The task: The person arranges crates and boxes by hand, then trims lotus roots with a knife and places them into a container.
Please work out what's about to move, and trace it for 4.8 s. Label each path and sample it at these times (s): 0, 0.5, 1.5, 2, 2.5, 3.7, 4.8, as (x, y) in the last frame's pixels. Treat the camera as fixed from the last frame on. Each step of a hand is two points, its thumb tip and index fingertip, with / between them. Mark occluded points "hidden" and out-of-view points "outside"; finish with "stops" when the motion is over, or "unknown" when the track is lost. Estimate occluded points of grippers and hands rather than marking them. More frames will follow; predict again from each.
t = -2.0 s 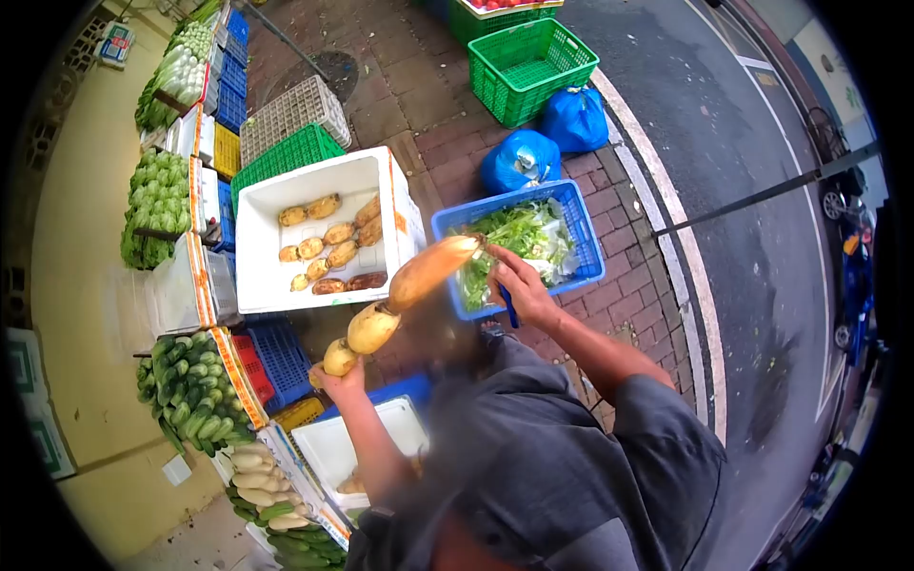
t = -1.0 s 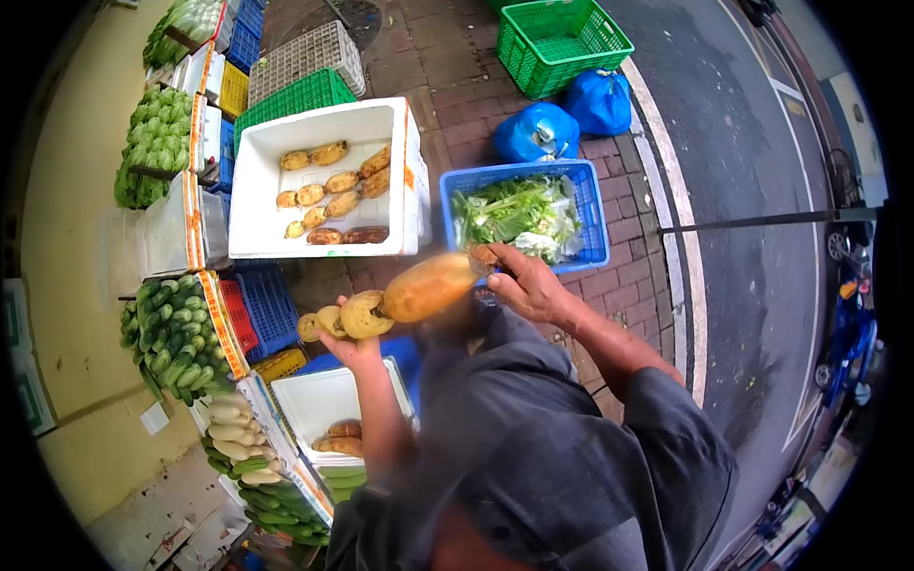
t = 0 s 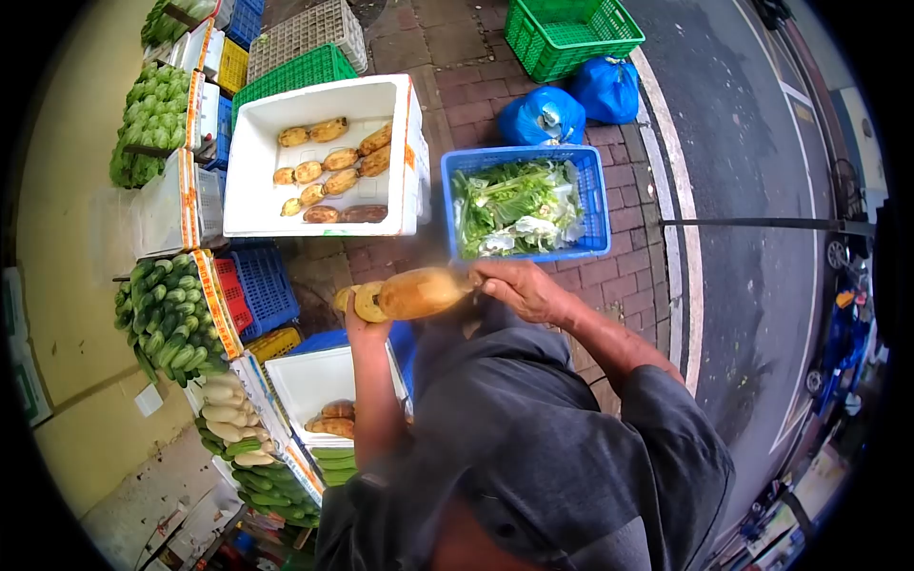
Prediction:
lotus root with one long thick orange segment: (394, 297) (397, 290) (394, 292) (386, 296) (288, 366) (327, 390) (327, 390)
small blue-handled knife: (480, 284) (505, 274) (509, 281) (545, 303) (542, 296) (499, 327) (482, 314)
left hand: (349, 291)/(368, 279) (338, 289)/(356, 274) (330, 289)/(351, 274) (327, 293)/(346, 277) (271, 358)/(273, 357) (361, 391)/(353, 378) (316, 327)/(311, 325)
right hand: (486, 288)/(470, 266) (515, 282)/(509, 246) (512, 290)/(506, 270) (526, 266)/(516, 254) (513, 280)/(524, 290) (476, 307)/(486, 314) (459, 295)/(473, 305)

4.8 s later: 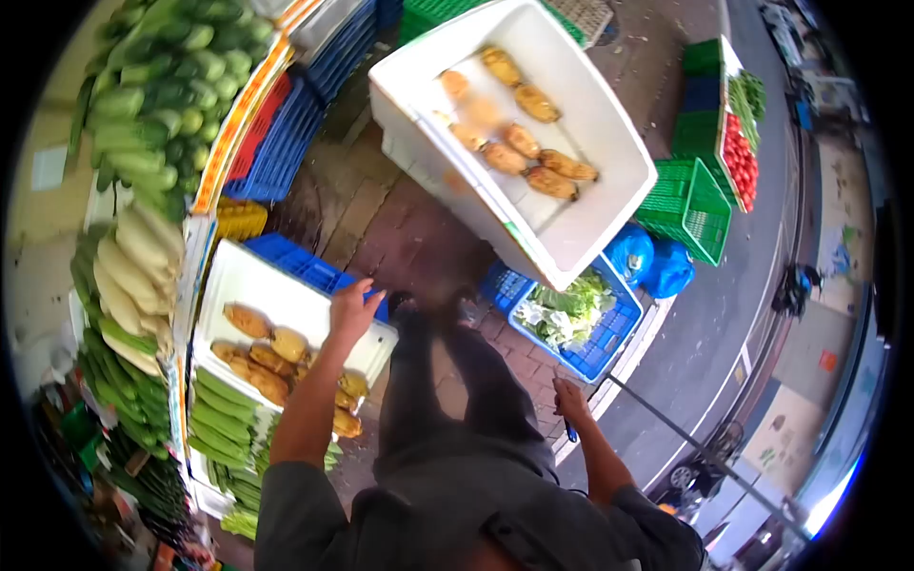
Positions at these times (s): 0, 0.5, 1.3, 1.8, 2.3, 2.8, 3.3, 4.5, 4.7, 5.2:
four-segment lotus root with a pale tip: (504, 158) (504, 158) (488, 169) (568, 160) (651, 213) (658, 263) (731, 265) (625, 213) (613, 215) (573, 263)
small blue-handled knife: (564, 408) (588, 368) (579, 371) (643, 269) (714, 284) (699, 352) (601, 393) (706, 353) (704, 348) (682, 348)
left hand: (380, 294)/(369, 282) (575, 195)/(568, 174) (552, 193)/(559, 176) (627, 194)/(634, 177) (712, 272)/(707, 258) (699, 335)/(696, 319) (773, 294)/(773, 268) (649, 103)/(639, 116) (624, 100)/(615, 114) (536, 192)/(536, 192)
right hand: (557, 381)/(554, 392) (582, 349)/(579, 355) (580, 353)/(573, 356) (647, 264)/(641, 256) (713, 286)/(719, 270) (701, 355)/(702, 336) (626, 373)/(618, 365) (706, 353)/(711, 345) (703, 349)/(708, 341) (683, 353)/(685, 339)

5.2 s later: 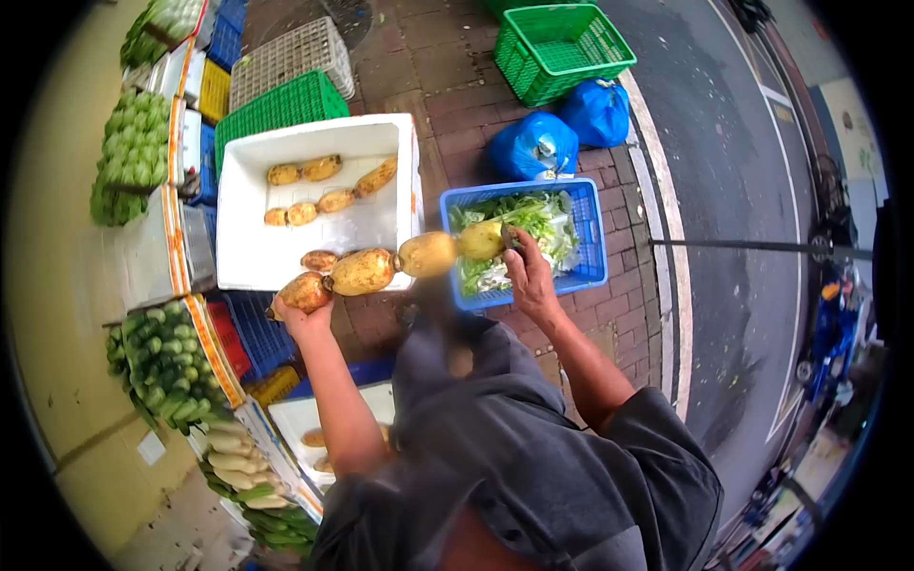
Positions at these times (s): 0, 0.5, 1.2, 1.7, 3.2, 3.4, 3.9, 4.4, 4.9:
four-segment lotus root with a pale tip: (393, 263) (340, 349) (362, 450) (359, 451) (353, 451) (353, 451) (353, 451) hidden hidden
long lotus root with a tapered end: (334, 201) (334, 201) (334, 201) (334, 201) (325, 215) (319, 222) (256, 247) (321, 298) (523, 323)
small blue-handled knife: (511, 246) (549, 319) (543, 355) (525, 349) (339, 203) (333, 208) (308, 233) (411, 302) (589, 346)
left hand: (274, 294)/(293, 278) (266, 386)/(273, 374) (303, 449)/(314, 457) (311, 446)/(312, 464) (357, 403)/(361, 404) (307, 359)/(309, 356) (196, 261)/(206, 244) (346, 316)/(308, 260) (522, 346)/(522, 280)
right hand: (509, 253)/(513, 231) (538, 273)/(538, 283) (509, 335)/(520, 321) (492, 330)/(502, 321) (336, 219)/(327, 201) (331, 225)/(321, 208) (308, 248)/(285, 219) (415, 322)/(402, 260) (567, 358)/(554, 303)

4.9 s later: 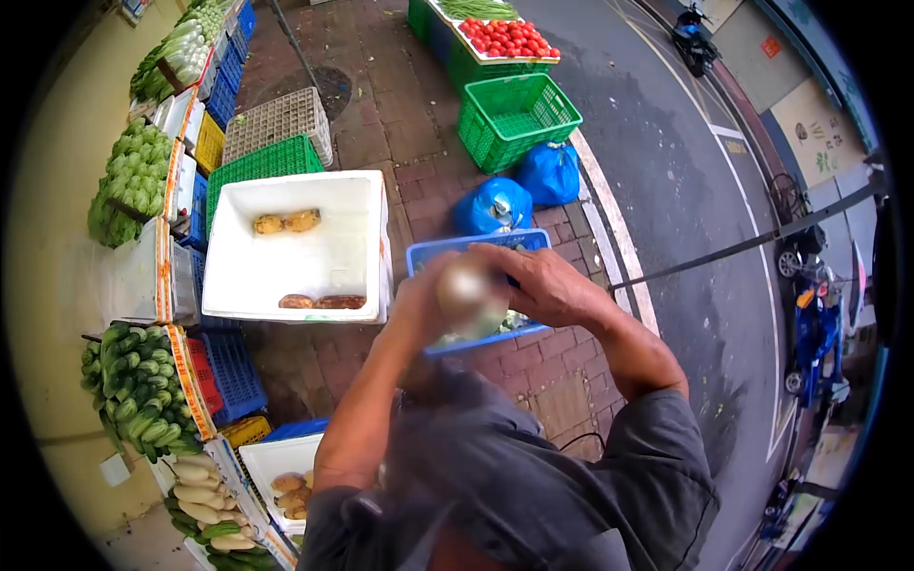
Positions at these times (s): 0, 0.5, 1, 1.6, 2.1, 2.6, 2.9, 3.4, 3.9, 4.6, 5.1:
long lotus root with a tapered end: (464, 293) (508, 304) (516, 303) (402, 305) (389, 337) (401, 345) (417, 355) (455, 324) (456, 348) (442, 358) (444, 353)
small blue-handled knife: (511, 281) (554, 286) (567, 274) (561, 312) (556, 266) (551, 280) (482, 322) (486, 319) (534, 306) (533, 311) (549, 313)
left hand: (466, 315)/(460, 258) (521, 319)/(522, 273) (537, 315)/(536, 273) (288, 294)/(302, 286) (286, 333)/(297, 319) (292, 345)/(312, 332) (362, 351)/(377, 346) (498, 335)/(487, 302) (520, 325)/(497, 308) (508, 347)/(496, 328) (506, 341)/(494, 317)
right hand: (495, 294)/(477, 247) (558, 299)/(538, 261) (573, 277)/(557, 254) (569, 284)/(552, 282) (558, 259)/(544, 250) (534, 278)/(530, 270) (465, 337)/(465, 313) (468, 331)/(471, 306) (535, 317)/(538, 279) (531, 322)/(526, 298) (546, 313)/(544, 291)

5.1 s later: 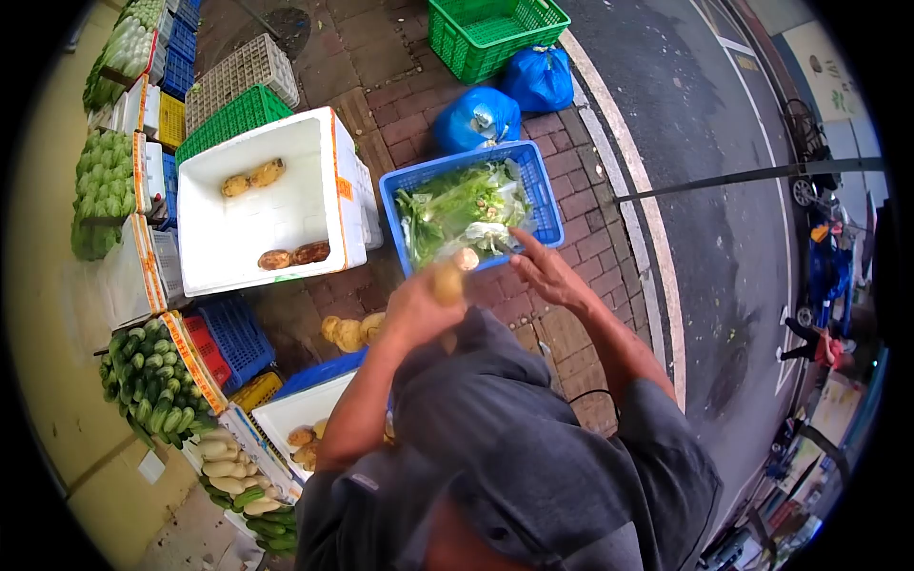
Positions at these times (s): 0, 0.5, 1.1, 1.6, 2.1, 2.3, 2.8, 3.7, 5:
long lotus root with a tapered end: (398, 314) (392, 321) (422, 306) (403, 330) (333, 387) (310, 406) (301, 421) (312, 414) hidden
small blue-handled knife: (520, 258) (486, 276) (463, 275) (502, 250) (532, 316) (527, 313) (501, 314) (456, 303) (445, 297)
left hand: (464, 299)/(449, 270) (465, 310)/(450, 285) (454, 308)/(454, 288) (431, 319)/(442, 305) (389, 352)/(377, 330) (308, 361)/(300, 355) (250, 425)/(264, 423) (292, 420)/(292, 438) (268, 179)/(260, 165)
right hand: (514, 261)/(514, 230) (487, 290)/(479, 267) (466, 276)/(464, 232) (497, 236)/(492, 221) (496, 286)/(508, 297) (489, 291)/(500, 301) (467, 296)/(480, 303) (430, 291)/(441, 296) (432, 288)/(444, 292)

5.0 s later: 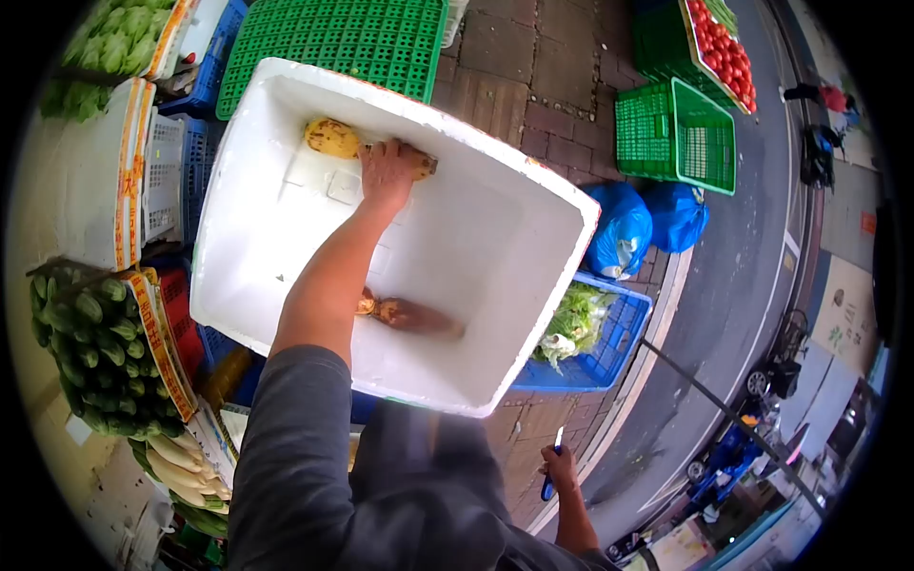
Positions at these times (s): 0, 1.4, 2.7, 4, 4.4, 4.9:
short two-segment yellow lotus root: (366, 148) (582, 428) (641, 448) (601, 404) (598, 409) (588, 408)
small blue-handled knife: (553, 464) (648, 485) (654, 508) stops
left hand: (404, 179)/(403, 147) (622, 451)/(662, 439) (648, 479)/(679, 472) (633, 418)/(627, 405) (628, 422)/(627, 413) (624, 422)/(619, 412)
right hand: (545, 450)/(547, 451) (635, 493)/(674, 456) (655, 516)/(667, 488) (647, 515)/(664, 491) (649, 518)/(668, 498) (643, 516)/(662, 495)

